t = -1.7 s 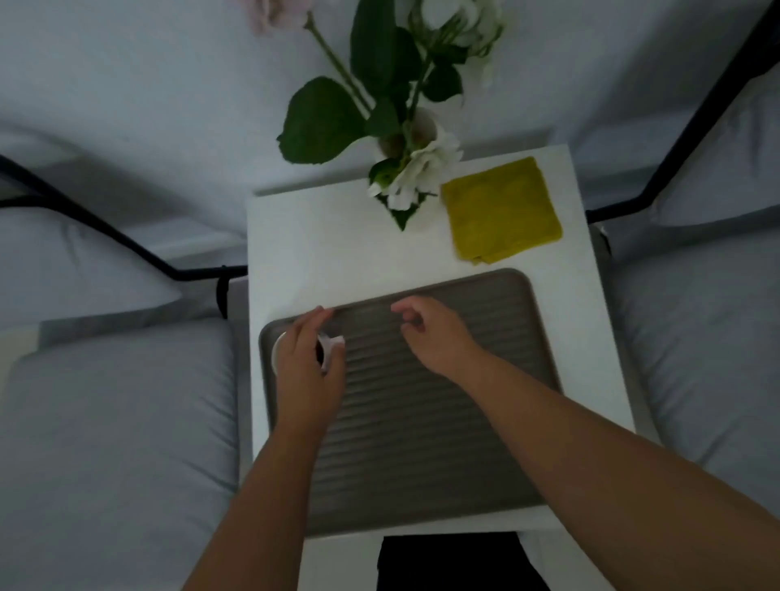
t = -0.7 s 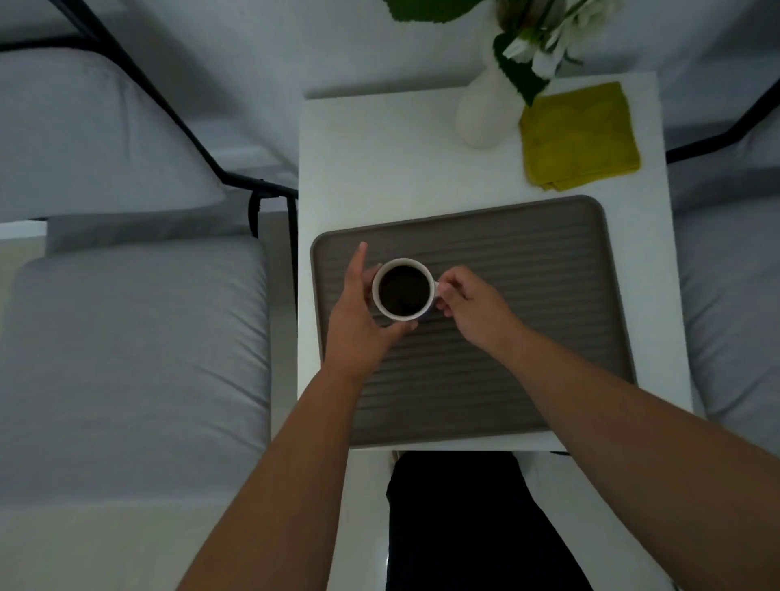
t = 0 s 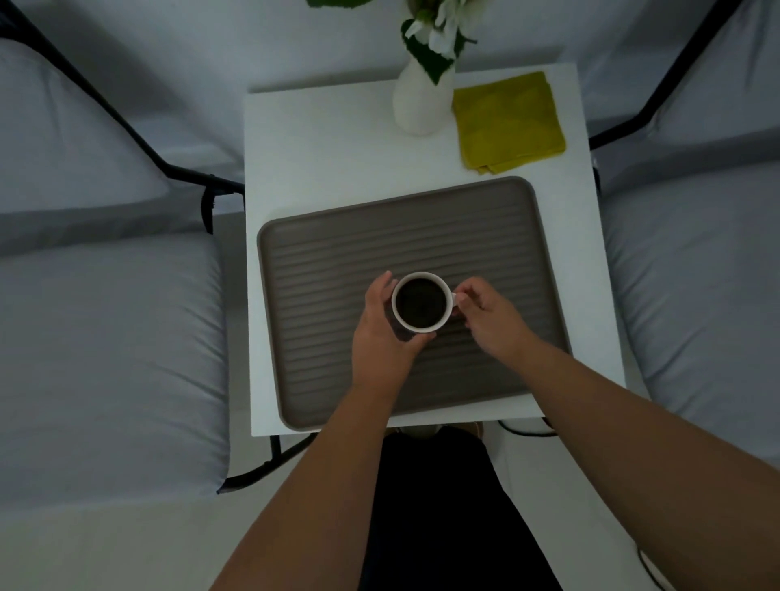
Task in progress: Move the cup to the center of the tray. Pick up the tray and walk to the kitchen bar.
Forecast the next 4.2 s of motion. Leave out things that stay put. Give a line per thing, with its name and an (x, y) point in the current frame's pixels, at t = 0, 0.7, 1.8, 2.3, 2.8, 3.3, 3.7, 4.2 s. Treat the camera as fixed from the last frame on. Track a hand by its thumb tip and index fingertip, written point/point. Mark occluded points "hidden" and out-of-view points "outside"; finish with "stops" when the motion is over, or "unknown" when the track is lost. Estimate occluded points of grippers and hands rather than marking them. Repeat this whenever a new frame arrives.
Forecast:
white and blue patterned cup: (422, 302) (422, 303) (370, 296) (51, 414) hidden hidden hidden hidden
gray ribbed tray: (412, 305) (414, 300) (367, 324) (46, 535) hidden hidden hidden hidden
left hand: (435, 336)/(389, 271) (284, 336)/(261, 318) (124, 422)/(110, 394) outside unknown
right hand: (457, 293)/(450, 298) (544, 289)/(553, 279) (594, 224)/(582, 211) (435, 167)/(384, 102) unknown

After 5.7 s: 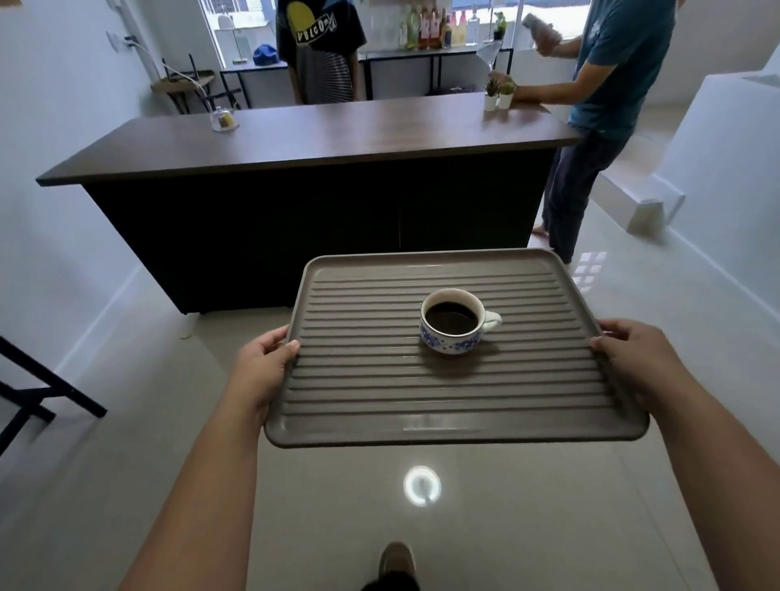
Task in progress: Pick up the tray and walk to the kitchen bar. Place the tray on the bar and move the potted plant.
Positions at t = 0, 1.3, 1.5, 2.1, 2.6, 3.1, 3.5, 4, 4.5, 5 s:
white and blue patterned cup: (452, 322) (452, 131) (448, 122) (436, 117) stops
gray ribbed tray: (444, 345) (450, 133) (445, 124) (433, 118) stops
left hand: (298, 344)/(296, 326) (382, 141)/(381, 137) (383, 131)/(381, 128) (376, 130)/(375, 126) (377, 124)/(376, 121) (377, 124)/(375, 123) (377, 125)/(374, 124) (378, 123)/(374, 122) (381, 123)/(377, 123) (475, 73)/(472, 68)
right hand: (592, 341)/(584, 322) (514, 135)/(510, 131) (506, 128)/(503, 124) (487, 118)/(483, 115) (483, 117)/(480, 115) (484, 119)/(483, 117) (485, 120)/(485, 118) (485, 119)/(486, 117) (488, 120)/(488, 117) (506, 101)/(515, 97)

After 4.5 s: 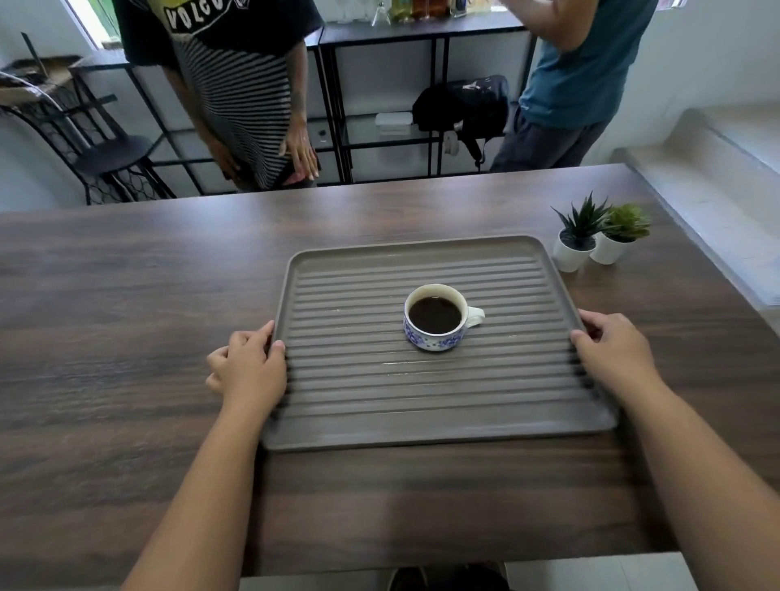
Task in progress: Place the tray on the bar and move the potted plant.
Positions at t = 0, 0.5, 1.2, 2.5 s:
spiky succulent in white pot: (576, 239) (576, 239) (580, 226) (579, 154)
light green rosette succulent in white pot: (617, 235) (617, 235) (618, 227) (616, 156)
left hand: (274, 338)/(270, 321) (562, 268)/(548, 234) (598, 243)/(576, 229) (598, 175)/(561, 151)
right hand: (573, 332)/(568, 310) (631, 282)/(653, 259) (599, 247)/(619, 219) (606, 169)/(635, 146)

